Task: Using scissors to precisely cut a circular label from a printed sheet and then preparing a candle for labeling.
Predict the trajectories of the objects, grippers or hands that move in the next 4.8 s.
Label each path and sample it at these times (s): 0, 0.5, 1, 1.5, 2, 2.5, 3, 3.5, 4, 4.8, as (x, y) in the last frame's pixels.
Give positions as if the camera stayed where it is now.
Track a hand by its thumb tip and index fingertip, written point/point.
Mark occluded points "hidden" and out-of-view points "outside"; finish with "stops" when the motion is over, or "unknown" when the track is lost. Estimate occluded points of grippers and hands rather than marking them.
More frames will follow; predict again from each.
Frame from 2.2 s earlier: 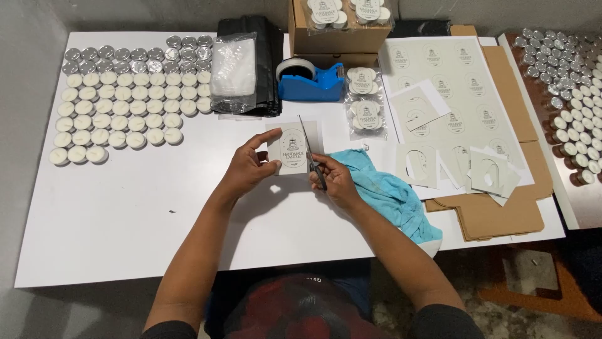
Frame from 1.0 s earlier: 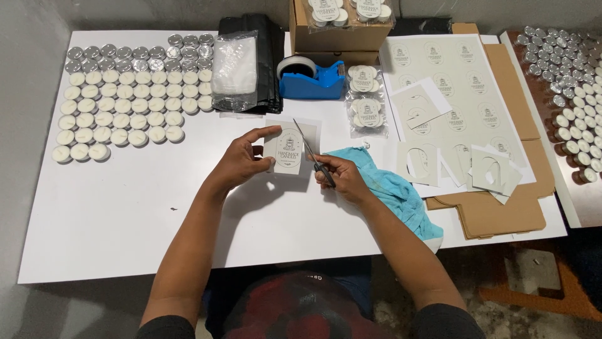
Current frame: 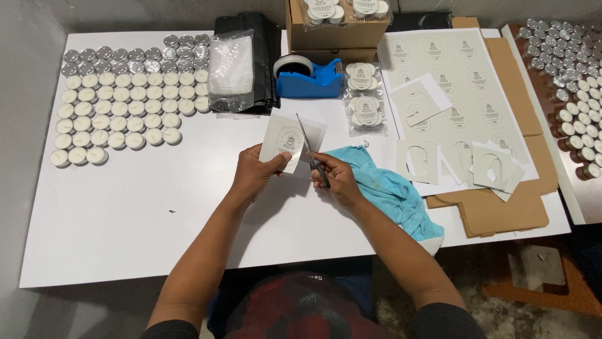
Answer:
left hand: (290, 155)/(285, 153) (285, 157)/(280, 153) (283, 159)/(279, 151) (281, 154)/(272, 137) (287, 148)/(275, 144) (286, 150)/(272, 138) (283, 150)/(270, 136) (283, 153)/(270, 135) (284, 154)/(272, 134) (279, 146)/(273, 142)

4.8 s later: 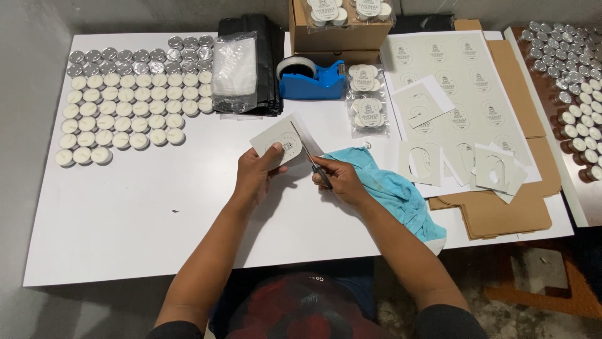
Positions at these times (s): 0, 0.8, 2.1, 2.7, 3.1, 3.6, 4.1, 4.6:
left hand: (282, 146)/(276, 143) (286, 149)/(280, 145) (282, 155)/(277, 148) (283, 154)/(276, 146) (288, 147)/(291, 155) (287, 147)/(289, 154) (284, 149)/(285, 157) (283, 149)/(283, 155)

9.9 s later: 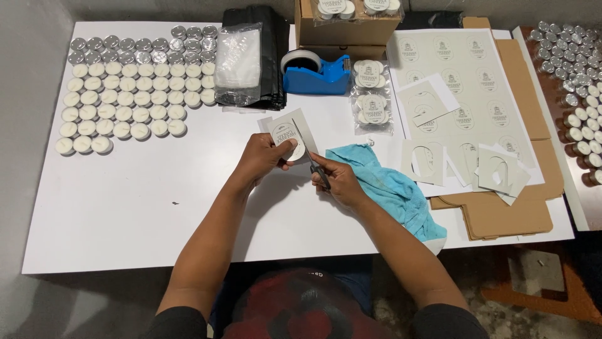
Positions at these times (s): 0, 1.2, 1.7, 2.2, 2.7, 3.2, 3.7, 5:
printed paper candle label: (288, 140) (293, 146) (295, 146) (292, 149) (294, 149) (293, 150) (291, 151) (284, 153)

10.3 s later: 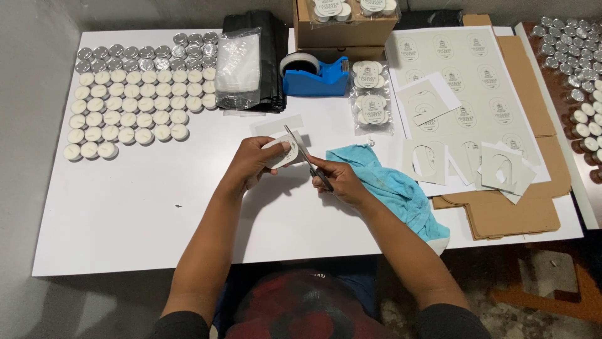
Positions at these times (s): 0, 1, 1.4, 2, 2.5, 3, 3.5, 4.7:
black-handled scissors: (312, 167) (314, 165) (314, 165) (315, 166) (314, 167) (313, 168) (313, 169) (381, 154)
printed paper candle label: (280, 153) (280, 147) (278, 147) (280, 147) (277, 147) (275, 147) (273, 147) (252, 154)
left hand: (289, 146)/(286, 147) (295, 145)/(294, 149) (293, 147)/(290, 151) (294, 149)/(290, 150) (291, 151)/(288, 152) (288, 154)/(284, 154) (285, 154)/(280, 154) (257, 161)/(254, 152)
right hand: (311, 181)/(307, 157) (310, 178)/(310, 154) (312, 179)/(310, 156) (313, 179)/(311, 156) (312, 182)/(310, 159) (311, 183)/(308, 160) (311, 185)/(308, 162) (386, 160)/(378, 137)

